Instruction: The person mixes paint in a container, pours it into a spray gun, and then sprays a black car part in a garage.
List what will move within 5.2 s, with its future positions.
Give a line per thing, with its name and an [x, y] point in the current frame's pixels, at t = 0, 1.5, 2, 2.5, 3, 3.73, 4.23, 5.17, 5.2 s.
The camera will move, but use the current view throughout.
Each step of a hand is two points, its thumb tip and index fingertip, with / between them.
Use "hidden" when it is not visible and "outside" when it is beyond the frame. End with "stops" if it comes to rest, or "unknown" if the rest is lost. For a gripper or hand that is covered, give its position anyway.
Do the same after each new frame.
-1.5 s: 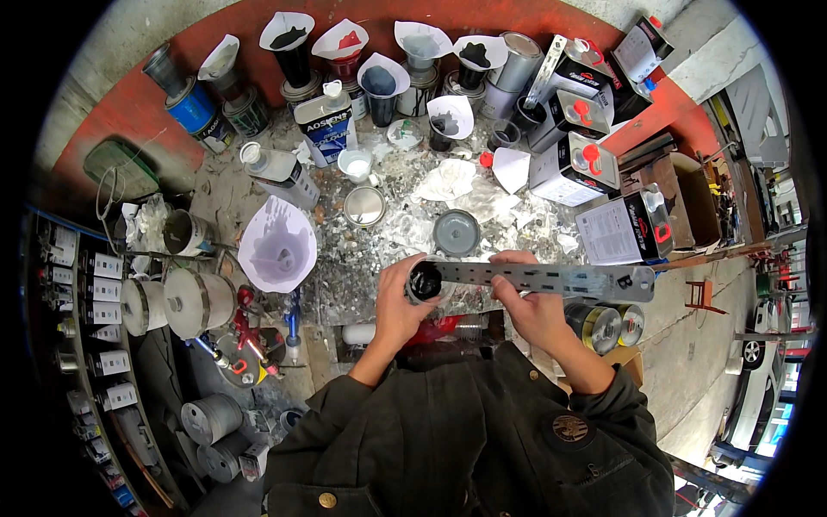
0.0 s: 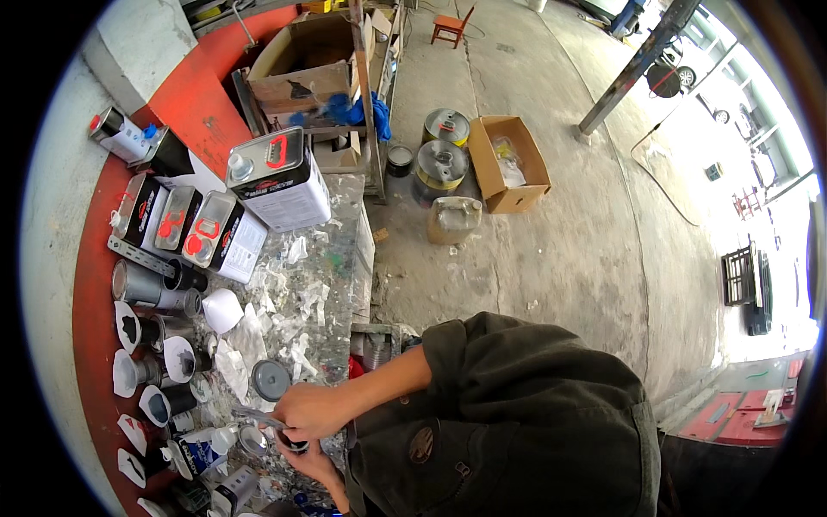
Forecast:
clear plastic mixing cup: [293, 441] [326, 466] outside outside outside outside outside outside outside
perforated metal mixing stick: [262, 417] [285, 433] [206, 498] outside [186, 513] [196, 487] stops
left hand: [311, 428]/[275, 427] [340, 455]/[307, 467] outside outside outside outside outside outside outside
right hand: [290, 433]/[268, 424] [306, 466]/[285, 476] [232, 508]/[206, 508] outside outside/[174, 512] [208, 502]/[185, 490] [210, 504]/[187, 493] [217, 509]/[195, 498] [217, 509]/[195, 498]

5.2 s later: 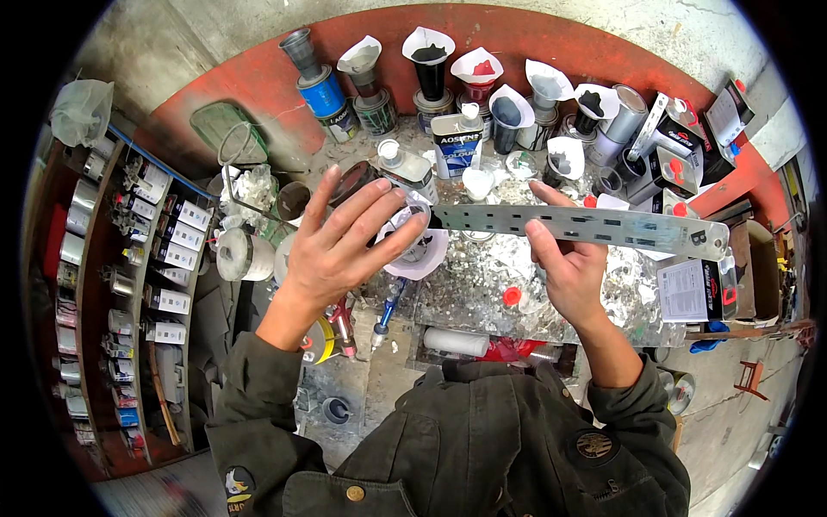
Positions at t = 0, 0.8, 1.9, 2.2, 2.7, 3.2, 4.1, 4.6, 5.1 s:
clear plastic mixing cup: [368, 191] [361, 188] [415, 319] [499, 334] [581, 334] [614, 326] [604, 306] [611, 302] [614, 300]
perforated metal mixing stick: [578, 224] [574, 223] [523, 211] [613, 265] [633, 271] [672, 269] [642, 246] [653, 249] [656, 245]
left hand: [379, 221]/[425, 220] [390, 223]/[416, 217] [432, 343]/[403, 286] [506, 356]/[495, 307] [577, 354]/[586, 313] [611, 346]/[619, 306] [604, 323]/[603, 287] [607, 318]/[610, 284] [612, 316]/[614, 282]
right hand: [530, 227]/[532, 189] [524, 228]/[526, 189] [558, 214]/[545, 198] [601, 276]/[593, 248] [646, 313]/[653, 291] [703, 339]/[706, 338] [674, 335]/[690, 335] [690, 322]/[719, 315] [699, 332]/[731, 319]

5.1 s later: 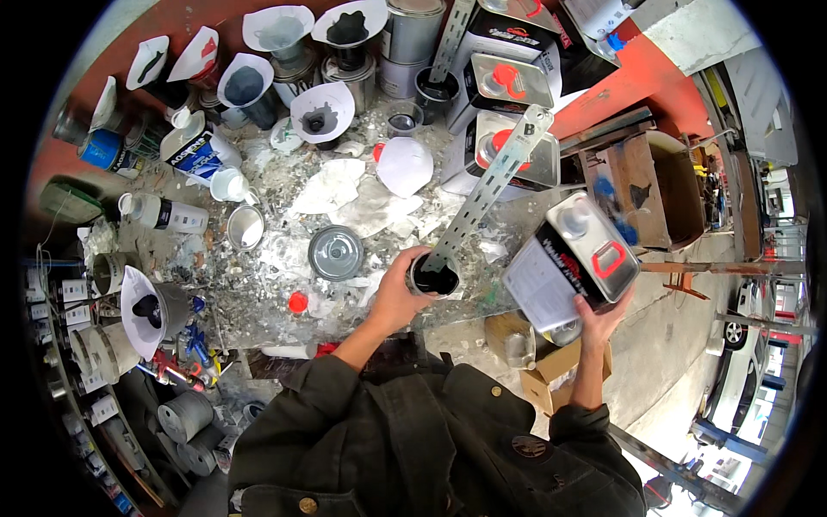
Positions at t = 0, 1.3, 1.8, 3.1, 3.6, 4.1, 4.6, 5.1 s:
clear plastic mixing cup: [433, 277] [447, 296] [448, 296] [454, 293] [393, 311] [372, 338] [203, 355] [115, 354]
perforated metal mixing stick: [488, 190] [556, 241] [554, 241] [556, 229] [471, 194] [495, 234] [347, 419] [195, 388]
open rectangular thinner can with red handle: [569, 262] [535, 315] [533, 312] [540, 309] [582, 251] [568, 256] stops
left hand: [435, 296]/[427, 254] [440, 322]/[459, 270] [443, 323]/[462, 271] [448, 322]/[465, 269] [392, 335]/[393, 275] [371, 351]/[376, 295] [232, 347]/[208, 295] [144, 350]/[112, 306]
right hand: [575, 297]/[629, 271] [558, 360]/[592, 286] [564, 361]/[593, 281] [565, 360]/[601, 281] [584, 277]/[640, 262] [585, 301]/[655, 304] [289, 397]/[256, 399] [176, 373]/[145, 372]

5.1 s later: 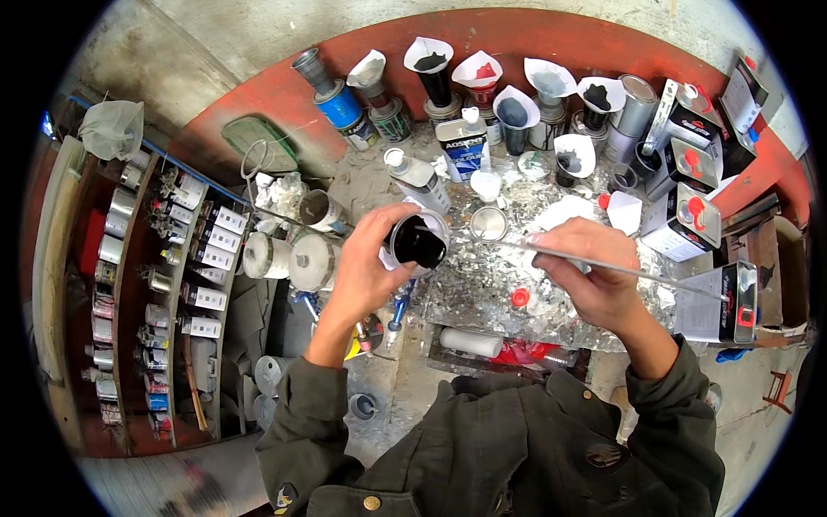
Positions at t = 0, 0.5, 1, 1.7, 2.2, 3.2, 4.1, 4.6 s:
clear plastic mixing cup: [417, 242] [370, 225] [361, 278] [638, 293] [650, 298] stops
perforated metal mixing stick: [581, 261] [551, 227] [528, 206] [568, 208] [545, 206] [527, 184] [427, 200] [444, 187]
white paper cone strainer: [392, 260] [392, 260] [392, 260] [392, 260] [392, 260] [374, 231] [359, 227] [361, 224]
left hand: [410, 265]/[412, 211] [362, 245]/[386, 212] [362, 289]/[326, 254] [631, 310]/[632, 276] [623, 328]/[627, 301] [373, 279]/[368, 271] [349, 287]/[343, 276] [351, 284]/[345, 275]
right hand: [540, 259]/[536, 240] [523, 239]/[516, 218] [533, 208]/[526, 220] [549, 211]/[542, 228] [564, 214]/[562, 228] [581, 185]/[577, 196] [430, 230]/[419, 219] [440, 222]/[434, 209]

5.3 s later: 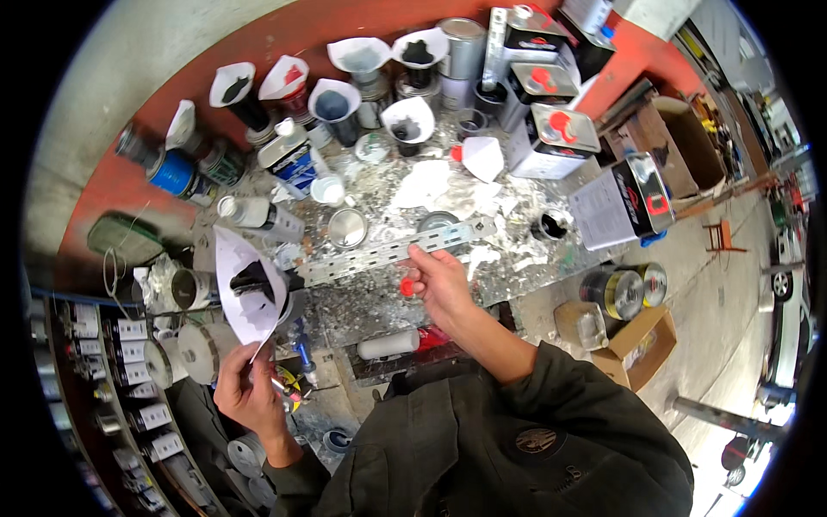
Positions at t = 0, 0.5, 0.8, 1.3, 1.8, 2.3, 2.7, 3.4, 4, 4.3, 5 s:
perforated metal mixing stick: [392, 252] [637, 241] [633, 229] [620, 210] [612, 192] [601, 194] stops
white paper cone strainer: [251, 287] [541, 192] [566, 217] [562, 223] stops
round gray plastic lid: [439, 225] [439, 225] [439, 225] [439, 225] [439, 225] [440, 235] [379, 245] [256, 306] [260, 307] [262, 298] [249, 307]
blue spray gun with gray cup: [301, 346] [301, 346] [301, 346] [301, 346] [301, 346] [301, 346] [301, 346] [305, 317] [307, 312] [317, 302] [304, 328]
left hand: [262, 353]/[255, 346] [517, 237]/[516, 228] [547, 247]/[546, 241] [542, 257]/[547, 235] [473, 317]/[470, 296] [383, 372]/[370, 356] [338, 376]/[324, 366] [325, 339]/[303, 329] [322, 335]/[308, 324] [331, 318]/[315, 310] [317, 325]/[308, 324]
right hand: [413, 245]/[415, 258] [646, 252]/[641, 256] [615, 234]/[611, 243] [601, 216]/[596, 225] [604, 210]/[604, 209] [445, 264]/[456, 210] [408, 272]/[387, 198] [300, 307]/[242, 281] [313, 296]/[251, 301] [285, 315]/[249, 247] [281, 335]/[271, 272]

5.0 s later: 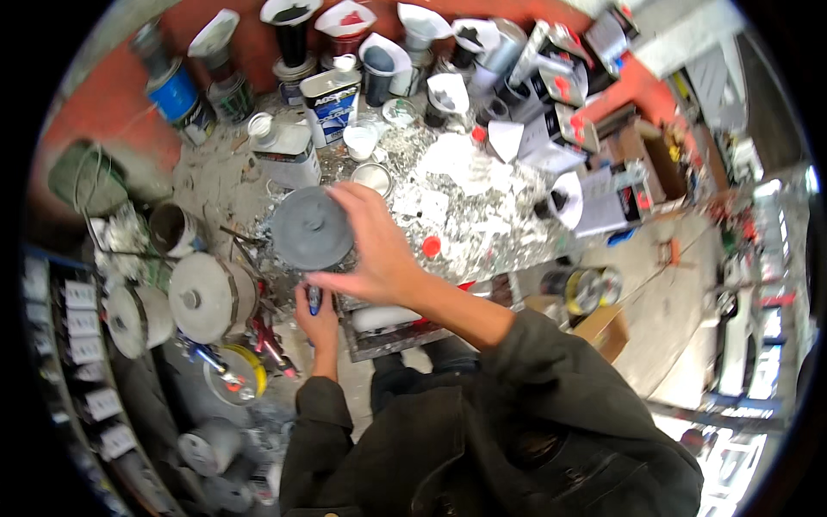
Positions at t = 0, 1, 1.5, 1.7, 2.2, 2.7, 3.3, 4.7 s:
round gray plastic lid: [311, 229] [637, 410] [594, 514] outside outside outside outside outside
blue spray gun with gray cup: [314, 287] [613, 435] [612, 495] [602, 512] outside outside outside outside
left hand: [327, 285]/[315, 283] [590, 446]/[591, 427] [604, 500]/[609, 495] [608, 507]/[609, 510] [616, 514]/[616, 512] outside outside outside
right hand: [328, 278]/[343, 193] [575, 458]/[601, 444] [598, 490]/[600, 495] [595, 505]/[593, 509] outside outside outside outside

